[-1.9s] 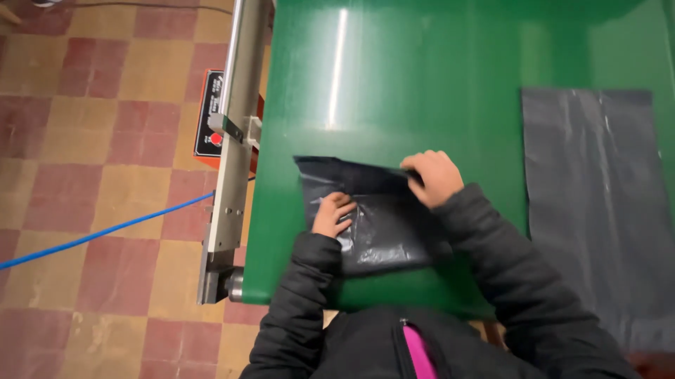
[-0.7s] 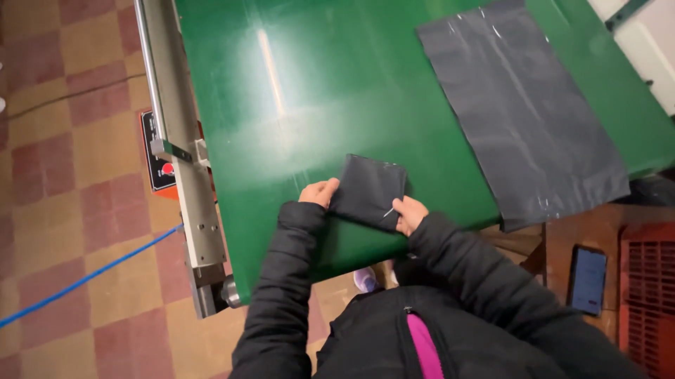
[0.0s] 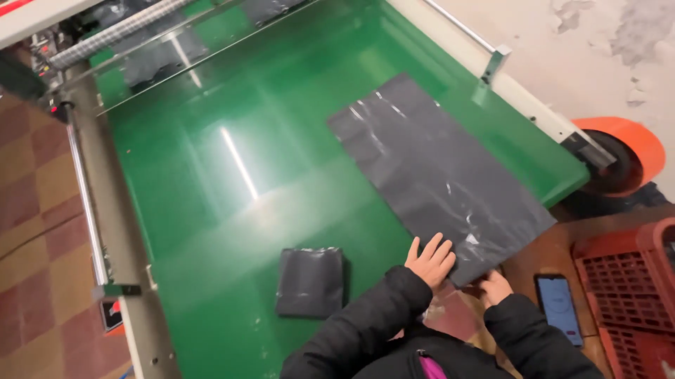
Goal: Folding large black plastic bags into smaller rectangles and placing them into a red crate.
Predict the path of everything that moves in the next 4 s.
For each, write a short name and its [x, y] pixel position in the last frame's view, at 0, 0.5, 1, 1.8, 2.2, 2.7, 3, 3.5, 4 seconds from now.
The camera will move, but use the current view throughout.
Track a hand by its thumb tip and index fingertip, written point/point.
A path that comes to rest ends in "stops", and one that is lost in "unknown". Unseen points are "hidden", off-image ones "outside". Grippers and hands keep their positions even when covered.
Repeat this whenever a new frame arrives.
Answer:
black plastic bag: [310, 282] [310, 282] [310, 282] [310, 282] [310, 282] [310, 282] [310, 282] [310, 282] [335, 285]
black plastic bag: [440, 177] [425, 192] [401, 194] [401, 192] [408, 193] [436, 199] [452, 186] [366, 250] [356, 261]
left hand: [444, 274]/[452, 255] [405, 226]/[405, 223] [332, 174]/[327, 179] [322, 199]/[351, 192] [383, 240]/[382, 236] [409, 195]/[399, 196] [415, 190]/[407, 187] [332, 282]/[319, 277] [323, 276]/[300, 274]
right hand: [476, 279]/[473, 260] [539, 192]/[536, 182] [402, 129]/[399, 105] [451, 179]/[443, 174] [430, 223]/[415, 202] [456, 205]/[445, 200] [463, 202]/[466, 200] [379, 270]/[373, 247] [360, 278]/[362, 258]

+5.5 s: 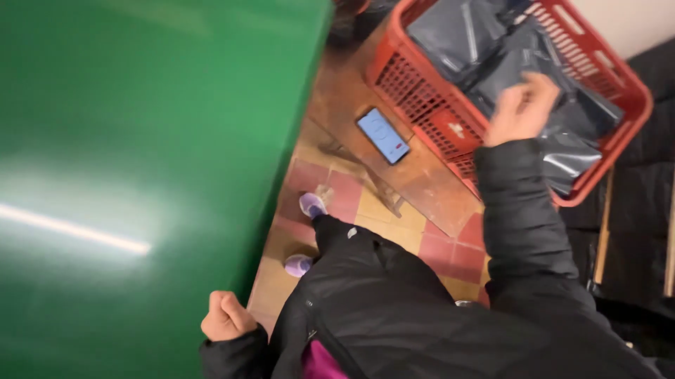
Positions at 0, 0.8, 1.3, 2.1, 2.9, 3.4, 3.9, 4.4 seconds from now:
black plastic bag: hidden [23, 351] [92, 344] [196, 310] [191, 313] [191, 303] [232, 258] [206, 306]
left hand: [228, 288]/[232, 295] outside outside outside outside/[104, 378] outside [172, 318]/[190, 321] [235, 305]/[199, 307]
right hand: [511, 91]/[525, 75] [223, 337]/[183, 334] [249, 327]/[241, 328] [102, 286]/[93, 279] [181, 320]/[169, 329] [202, 328]/[180, 333] [231, 300]/[220, 299] [337, 242]/[333, 247]

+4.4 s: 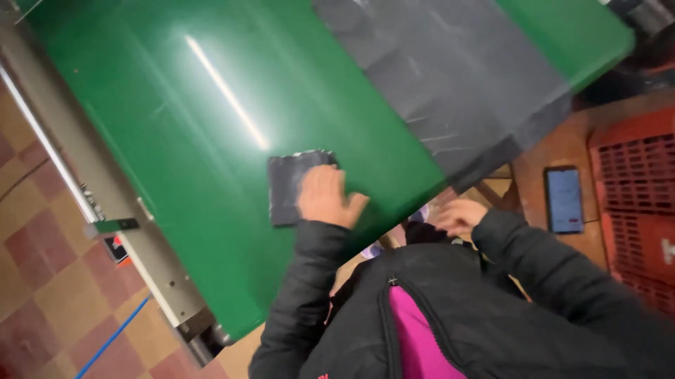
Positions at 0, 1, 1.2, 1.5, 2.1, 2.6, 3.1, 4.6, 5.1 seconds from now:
black plastic bag: [295, 187] [273, 211] [273, 211] [273, 211] [273, 211] [273, 211] [273, 211] [291, 163] [650, 276]
black plastic bag: [448, 68] [371, 27] [363, 30] [361, 20] [379, 45] [409, 65] [438, 54] [325, 156] outside
left hand: [361, 195]/[341, 173] [305, 40]/[302, 33] [295, 45]/[290, 45] [333, 41]/[312, 31] [318, 89]/[320, 86] [392, 145]/[388, 139] [413, 65]/[400, 68] [305, 153]/[288, 145] outside
right hand: [440, 221]/[431, 222] outside outside outside [442, 47]/[432, 41] [412, 132]/[396, 121] [465, 74]/[449, 68] [329, 152]/[327, 101] outside

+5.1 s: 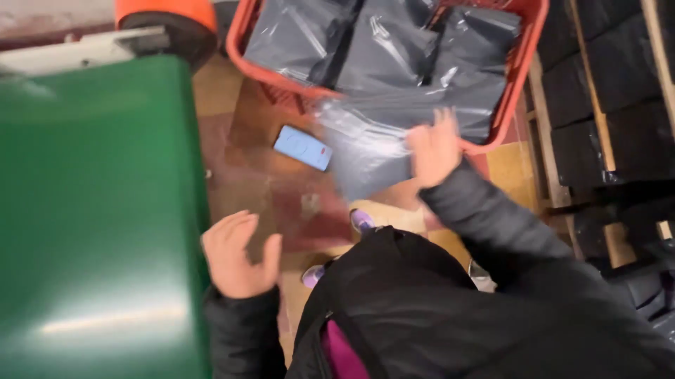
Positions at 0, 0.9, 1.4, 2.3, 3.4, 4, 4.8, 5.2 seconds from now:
black plastic bag: [378, 145] [435, 109] hidden hidden hidden hidden hidden hidden
black plastic bag: [374, 142] [442, 89] hidden hidden hidden hidden hidden hidden
left hand: [274, 235]/[252, 218] [438, 173]/[430, 134] outside outside outside outside outside outside
right hand: [413, 137]/[416, 123] [436, 122]/[435, 107] [289, 357]/[259, 361] outside outside outside outside outside

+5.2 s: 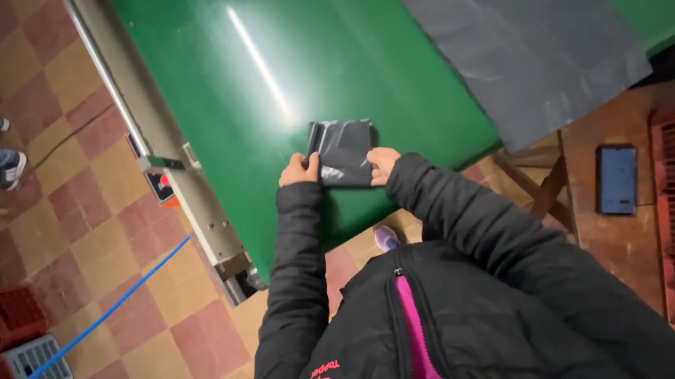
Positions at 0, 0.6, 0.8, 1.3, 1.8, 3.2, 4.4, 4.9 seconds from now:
black plastic bag: [343, 154] [326, 174] [326, 174] [326, 174] [326, 174] [326, 174] [326, 174] [377, 113]
black plastic bag: [527, 58] [504, 7] [505, 15] [514, 15] outside [483, 3] [400, 71] [373, 104]
left hand: [317, 156]/[307, 163] [513, 123]/[524, 103] [527, 130]/[538, 102] [527, 107]/[545, 88] outside [472, 78]/[467, 74] [378, 63]/[353, 68] [354, 93]/[329, 88]
right hand: [370, 155]/[364, 157] [547, 139]/[538, 120] [570, 139]/[566, 119] [670, 43]/[654, 35] outside [475, 79]/[460, 53] [424, 74]/[427, 50] [379, 93]/[383, 72]

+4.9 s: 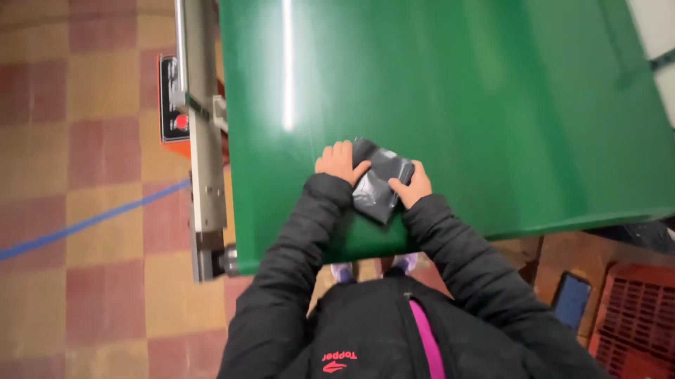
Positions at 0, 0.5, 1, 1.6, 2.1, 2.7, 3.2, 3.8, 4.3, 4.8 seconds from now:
black plastic bag: [374, 184] [370, 192] outside outside hidden hidden hidden hidden hidden hidden
black plastic bag: [380, 181] [421, 203] outside outside hidden hidden hidden hidden hidden hidden
black plastic bag: hidden hidden hidden hidden [328, 94] [328, 94] [319, 98] [316, 114] [328, 176] [331, 161]
left hand: [369, 164]/[348, 146] [412, 199]/[409, 183] [572, 317]/[593, 306] [526, 301]/[534, 294] [422, 265]/[426, 250] [304, 235]/[288, 200] [295, 203]/[294, 185] [291, 222]/[282, 209] [275, 179]/[275, 177] [268, 120]/[261, 116]
right hand: [391, 176]/[403, 159] [426, 205]/[444, 162] outside outside unknown

